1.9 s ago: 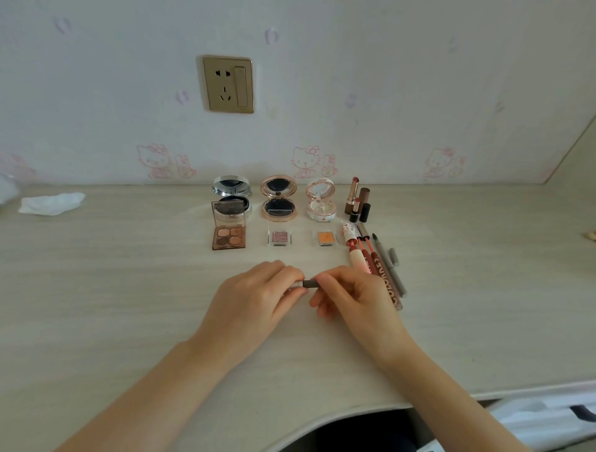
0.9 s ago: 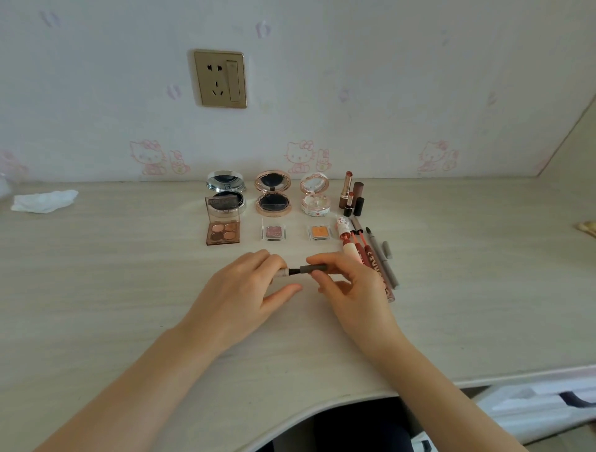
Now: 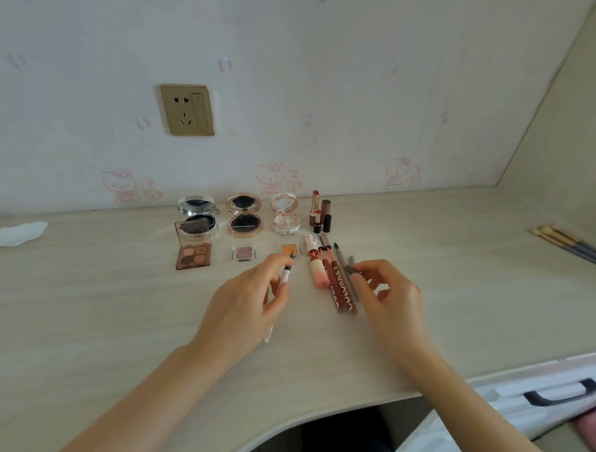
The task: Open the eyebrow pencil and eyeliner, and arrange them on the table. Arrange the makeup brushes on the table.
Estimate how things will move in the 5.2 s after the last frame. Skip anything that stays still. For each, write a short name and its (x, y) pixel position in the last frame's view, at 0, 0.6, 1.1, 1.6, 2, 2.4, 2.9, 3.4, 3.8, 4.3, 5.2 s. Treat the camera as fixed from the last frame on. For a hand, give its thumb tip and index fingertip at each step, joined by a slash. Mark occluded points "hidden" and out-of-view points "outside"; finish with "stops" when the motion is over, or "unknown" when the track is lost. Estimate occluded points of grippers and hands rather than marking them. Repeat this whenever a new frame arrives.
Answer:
white eyeliner pen: (278, 298) (362, 281) (376, 299) (371, 286) (369, 278) (356, 267) (351, 261) (347, 250) (346, 259) stops
dark gray eyeliner cap: (353, 270) (399, 266) (401, 274) (401, 275) (398, 278) (376, 274) (369, 270) stops
left hand: (288, 283)/(296, 265) (379, 256)/(379, 243) (385, 263)/(376, 267) (392, 288)/(391, 269) (384, 292)/(382, 281) (372, 283)/(370, 268) (372, 281)/(368, 268) (378, 274)/(376, 257) (426, 271)/(429, 259) (513, 269)/(515, 267) (560, 228)/(529, 219)
right hand: (355, 276)/(351, 267) (400, 272)/(393, 263) (410, 283)/(406, 280) (408, 286)/(395, 272) (407, 282)/(395, 268) (384, 276)/(374, 265) (378, 271)/(366, 262) (395, 275)/(386, 255) (480, 285)/(468, 269) (578, 286)/(567, 272) (592, 239)/(594, 234)

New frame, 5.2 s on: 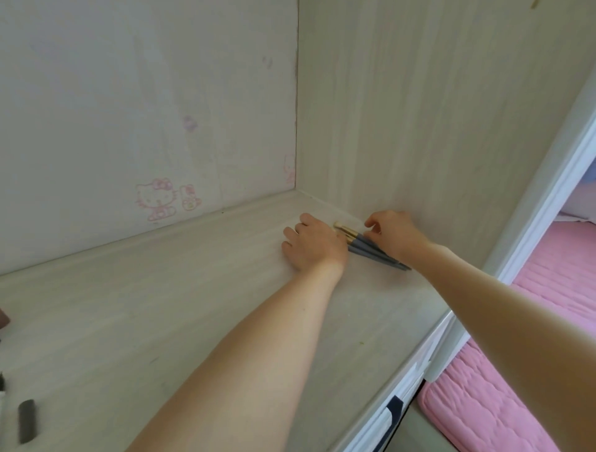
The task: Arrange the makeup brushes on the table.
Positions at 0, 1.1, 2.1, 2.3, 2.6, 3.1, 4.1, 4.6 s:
pair of fluffy blue-handled makeup brushes: (365, 253) (316, 247) (299, 254) (285, 258) (272, 260) (240, 273) hidden hidden
bunch of slim blue-handled makeup brushes: (372, 245) (387, 240) (373, 237) (369, 236) (364, 239) (352, 239) (73, 381) outside
left hand: (336, 228)/(310, 225) (325, 227)/(318, 230) (305, 230)/(305, 245) (298, 239)/(300, 249) (283, 248)/(288, 250) (267, 254)/(271, 258) outside outside
right hand: (366, 231)/(368, 224) (364, 252)/(376, 250) (364, 229)/(372, 237) (360, 239)/(368, 238) (371, 246)/(371, 244) (357, 241)/(359, 242) (99, 340)/(70, 357) outside

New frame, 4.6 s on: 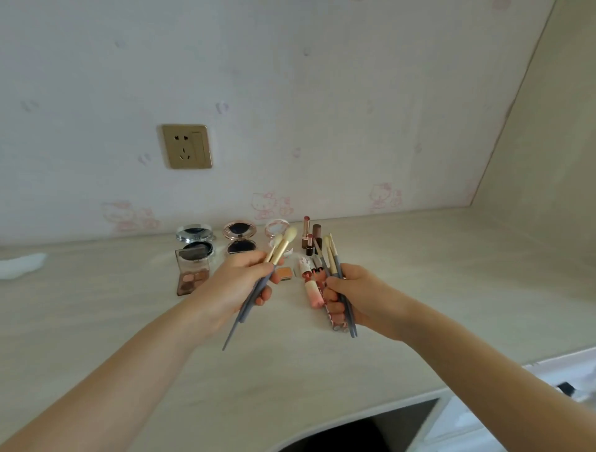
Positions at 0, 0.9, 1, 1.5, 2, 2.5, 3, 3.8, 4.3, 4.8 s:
pair of fluffy blue-handled makeup brushes: (258, 286) (248, 327) (248, 330) (242, 335) (238, 348) (231, 348) stops
bunch of slim blue-handled makeup brushes: (340, 286) (321, 305) (322, 305) (310, 297) (303, 295) (296, 289) (278, 274) (242, 317) stops
left hand: (270, 265)/(286, 263) (246, 323)/(254, 322) (247, 326)/(255, 324) (253, 338)/(256, 321) (253, 350)/(266, 323) (269, 324)/(266, 316) (277, 292)/(283, 297) (226, 324)/(224, 330) (222, 320)/(227, 306) (230, 328)/(236, 312)
right hand: (327, 281)/(316, 284) (305, 294)/(297, 298) (306, 293)/(298, 297) (296, 282)/(293, 288) (288, 281)/(282, 282) (284, 272)/(273, 274) (271, 255)/(263, 251) (274, 307)/(266, 303) (268, 304)/(262, 304) (266, 302)/(259, 306)

